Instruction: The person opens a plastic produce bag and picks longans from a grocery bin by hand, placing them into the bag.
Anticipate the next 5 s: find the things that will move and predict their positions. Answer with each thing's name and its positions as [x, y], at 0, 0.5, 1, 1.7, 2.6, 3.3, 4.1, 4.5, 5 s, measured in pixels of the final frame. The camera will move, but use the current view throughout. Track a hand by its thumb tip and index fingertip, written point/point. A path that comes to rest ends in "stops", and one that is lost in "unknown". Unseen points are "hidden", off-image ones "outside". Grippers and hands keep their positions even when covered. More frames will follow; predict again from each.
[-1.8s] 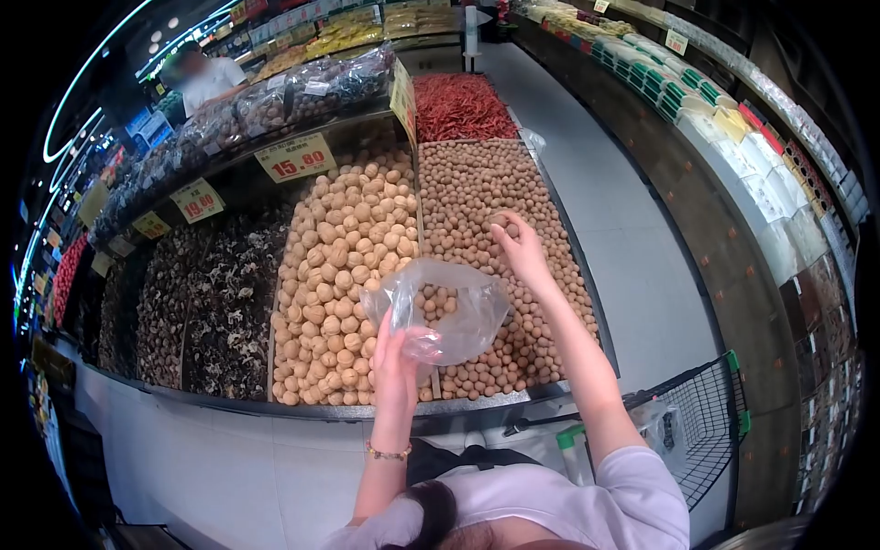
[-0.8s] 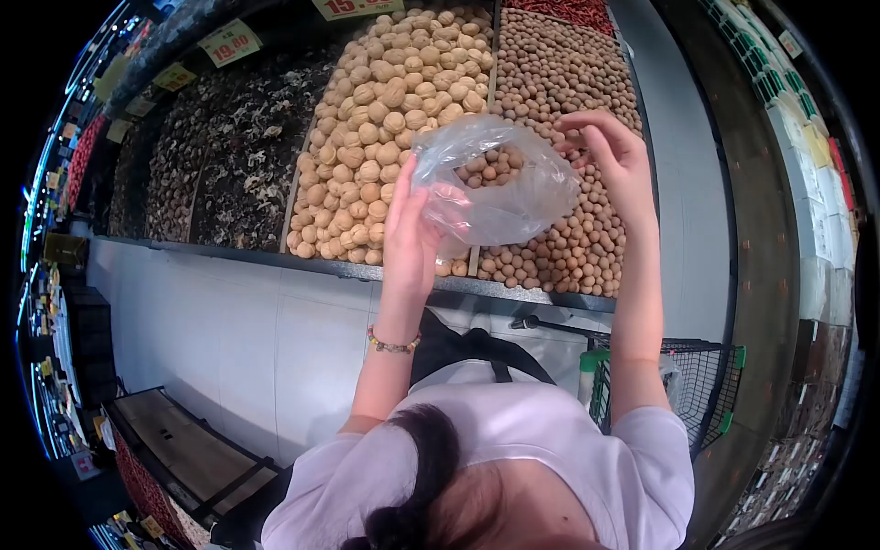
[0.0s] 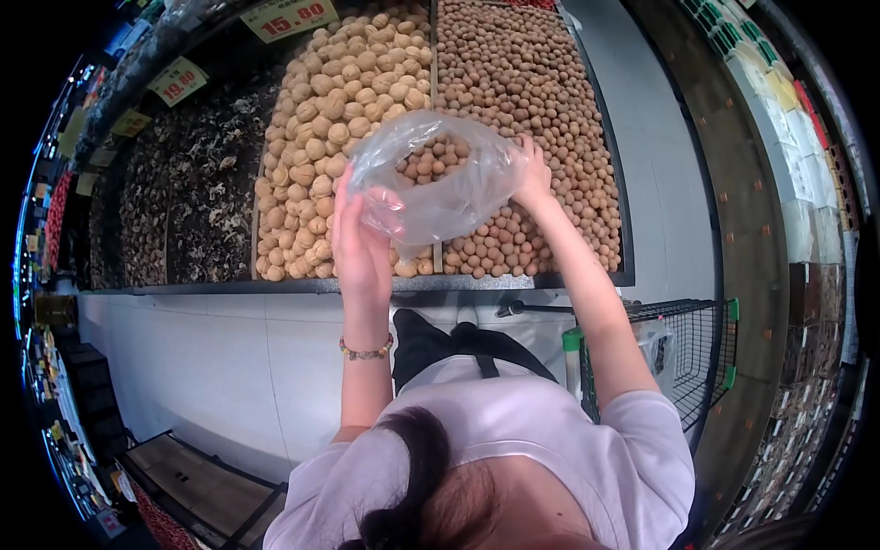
left hand: [353, 195]/[357, 161] [348, 206]/[352, 172] [356, 201]/[359, 168] [339, 203]/[345, 171] [345, 190]/[352, 160] [344, 187]/[351, 156] [345, 162]/[366, 144] stops
right hand: [498, 171]/[503, 145] [508, 142]/[517, 131] [490, 114]/[487, 113] [509, 190]/[503, 179] [488, 261]/[473, 247] [496, 227]/[485, 218] [527, 266]/[526, 228] [521, 244]/[516, 214] [517, 190]/[514, 175]

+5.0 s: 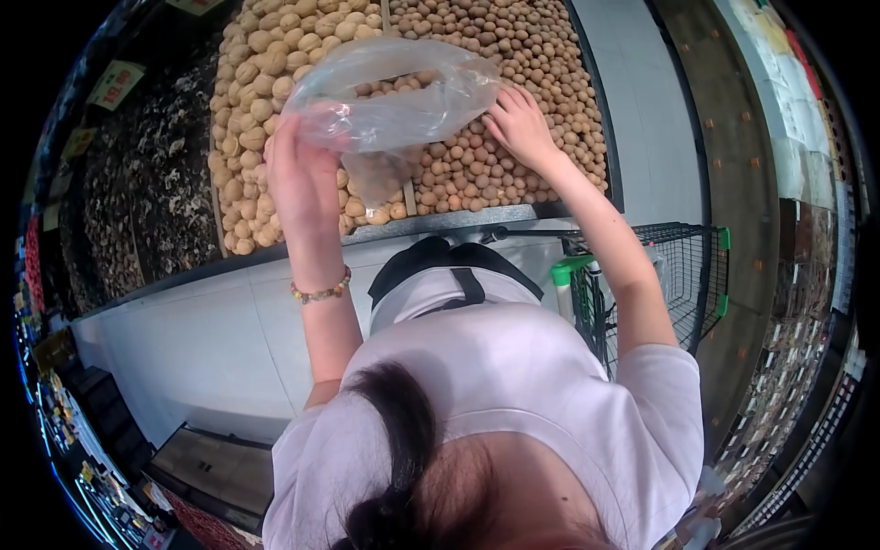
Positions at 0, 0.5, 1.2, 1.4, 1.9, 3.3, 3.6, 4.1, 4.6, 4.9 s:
clear plastic produce bag: [392, 110] [369, 102] [368, 107] [371, 107] [384, 100] [386, 93] [390, 87] [392, 89] [392, 93] [397, 98]
left hand: [289, 117]/[311, 93] [272, 99]/[297, 80] [267, 108]/[288, 84] [274, 107]/[294, 83] [283, 97]/[308, 73] [278, 93]/[301, 73] [280, 91]/[300, 72] [279, 92]/[301, 71] [283, 90]/[304, 72] [298, 85]/[320, 73]
right hand: [489, 119]/[485, 103] [479, 230]/[478, 217] [484, 216]/[480, 205] [488, 215]/[484, 210] [493, 215]/[495, 217] [507, 150]/[500, 151] [492, 139]/[501, 98] [476, 116]/[482, 96] [474, 99]/[483, 86] [499, 49]/[503, 56]

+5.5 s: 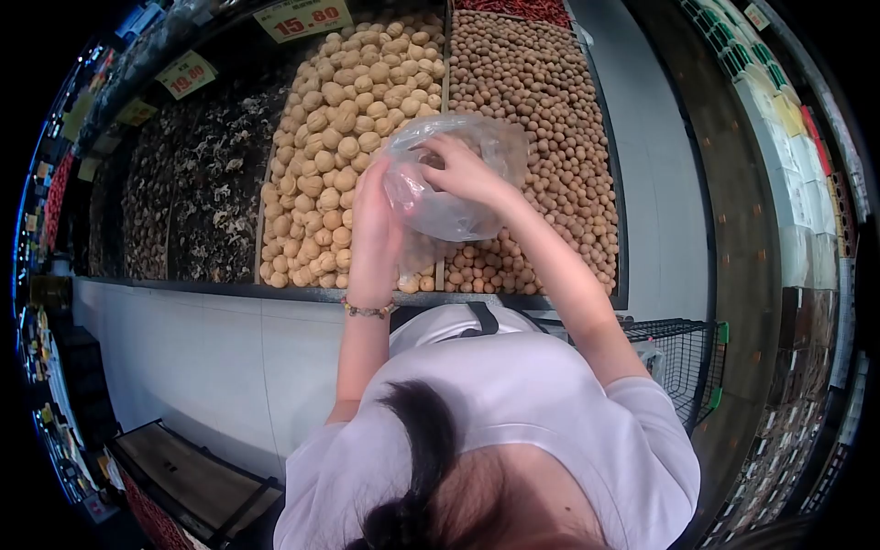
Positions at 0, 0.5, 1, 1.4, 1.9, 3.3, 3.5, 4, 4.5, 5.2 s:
clear plastic produce bag: [451, 192] [441, 188] [449, 186] [451, 188] [465, 200] [427, 187] [430, 186] [451, 180] [454, 189] [420, 177]
handful of longans: hidden hidden hidden hidden hidden hidden hidden [526, 122] [506, 127] hidden
left hand: [380, 157]/[398, 147] [392, 170]/[381, 155] [401, 164]/[373, 144] [406, 167]/[379, 147] [407, 151]/[403, 169] [329, 135]/[345, 151] [337, 137]/[348, 145] [410, 157]/[396, 135] [435, 165]/[412, 113] [379, 172]/[333, 118]
right hand: [420, 168]/[416, 143] [560, 210]/[585, 187] [531, 213]/[548, 192] [525, 202]/[535, 190] [541, 168]/[553, 160] [506, 131]/[514, 116] [504, 135]/[510, 125] [514, 120]/[522, 118] [496, 117]/[484, 144] [480, 100]/[487, 74]

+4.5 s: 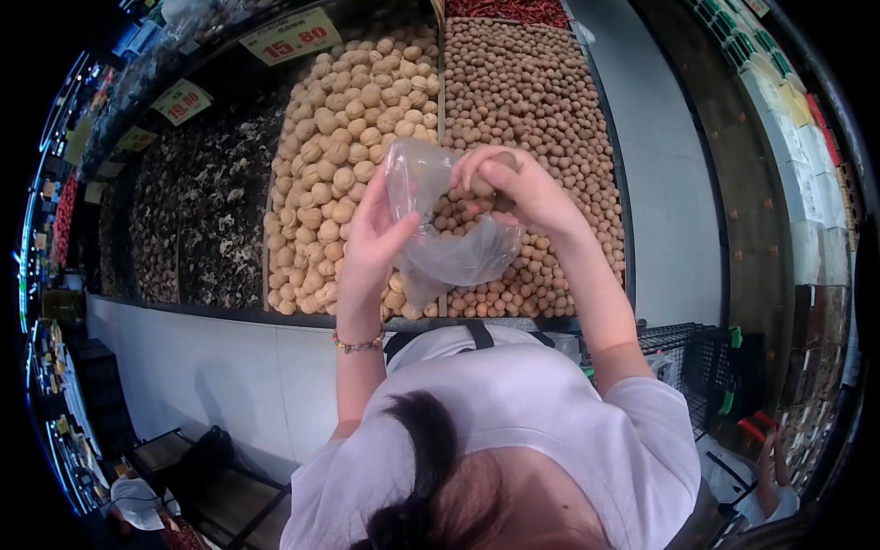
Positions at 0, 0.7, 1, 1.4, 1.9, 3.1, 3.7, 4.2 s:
clear plastic produce bag: [443, 236] [406, 229] [405, 226] [404, 230] [408, 227] [374, 243] [367, 245] [365, 243]
left hand: [420, 215]/[396, 156] [362, 232]/[316, 168] [361, 234]/[316, 162] [355, 238]/[312, 168] [363, 235]/[323, 165] [313, 248]/[270, 206] [304, 253]/[261, 209] [305, 249]/[260, 204]
right hand: [480, 162]/[471, 189] [475, 121]/[481, 91] [447, 145]/[455, 121] [462, 146]/[464, 125] [473, 120]/[484, 114] [441, 167]/[445, 148] [450, 171]/[450, 161] [449, 151]/[451, 133]

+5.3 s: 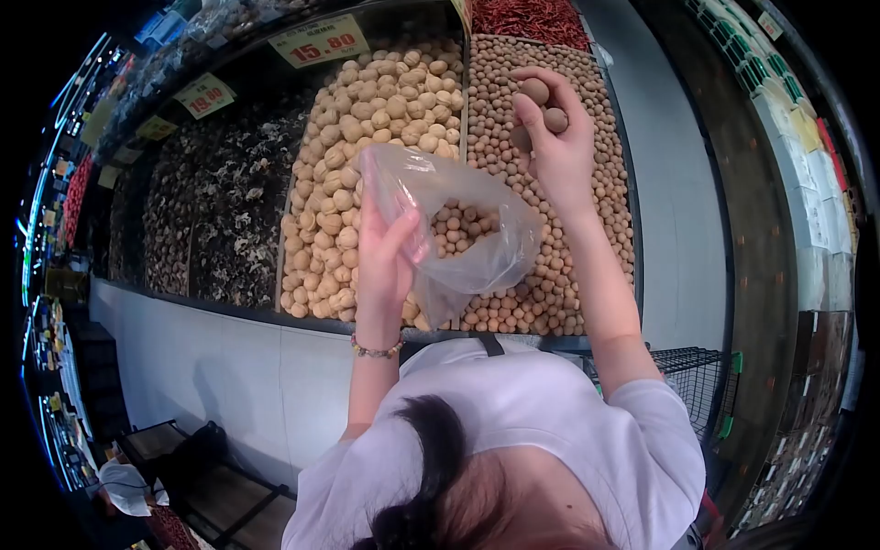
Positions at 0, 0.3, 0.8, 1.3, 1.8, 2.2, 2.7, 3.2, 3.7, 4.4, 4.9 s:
clear plastic produce bag: [448, 231] [431, 230] [441, 227] [438, 227] [445, 227] [439, 237] [434, 223] [435, 223] [439, 219] [460, 237] [456, 238]
handful of longans: [536, 114] [434, 190] hidden hidden hidden hidden hidden hidden hidden hidden hidden
handful of longans: hidden hidden hidden hidden [535, 138] [434, 204] [436, 187] hidden hidden hidden hidden
left hand: [416, 210]/[371, 156] [391, 213]/[365, 174] [393, 219]/[351, 169] [392, 215]/[350, 163] [399, 213]/[358, 162] [379, 199]/[365, 165] [360, 202]/[353, 170] [360, 201]/[343, 168] [370, 196]/[350, 162] [436, 235]/[400, 183] [433, 217]/[394, 168]
right hand: [514, 102]/[515, 84] [431, 204]/[426, 180] [520, 150]/[539, 119] [519, 169]/[523, 150] [529, 145]/[532, 130] [436, 220]/[425, 203] [481, 207]/[447, 184] [502, 130]/[518, 107] [504, 143]/[512, 129] [551, 134]/[544, 138] [553, 113]/[544, 119]

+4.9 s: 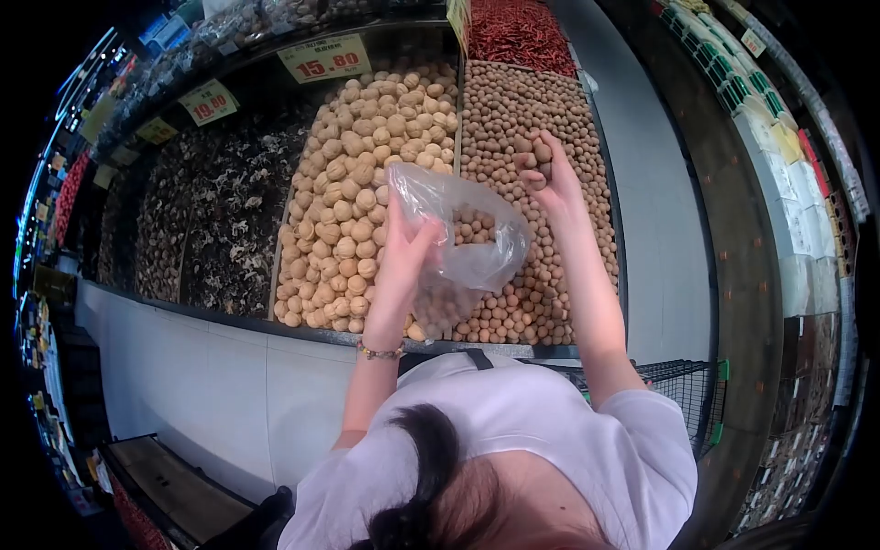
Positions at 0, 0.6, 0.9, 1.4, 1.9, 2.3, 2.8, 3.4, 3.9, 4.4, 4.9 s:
clear plastic produce bag: [457, 241] [426, 239] [424, 237] [433, 228] [435, 230] [433, 231] [442, 229] [432, 229] stops
handful of longans: hidden hidden hidden hidden hidden [518, 180] [522, 159] hidden hidden hidden hidden
left hand: [437, 219]/[400, 176] [384, 216]/[348, 177] [378, 219]/[342, 182] [390, 204]/[354, 172] [388, 215]/[349, 174] [385, 217]/[349, 177] [402, 210]/[368, 172] [384, 213]/[354, 174] stops
right hand: [543, 131]/[535, 138] [475, 215]/[452, 189] [527, 181]/[543, 164] [493, 203]/[505, 178] [500, 197]/[508, 181] [512, 179]/[513, 172] [513, 147]/[504, 136] [498, 136]/[486, 130] [478, 190]/[488, 167] [486, 182]/[495, 169] [506, 157]/[513, 151]

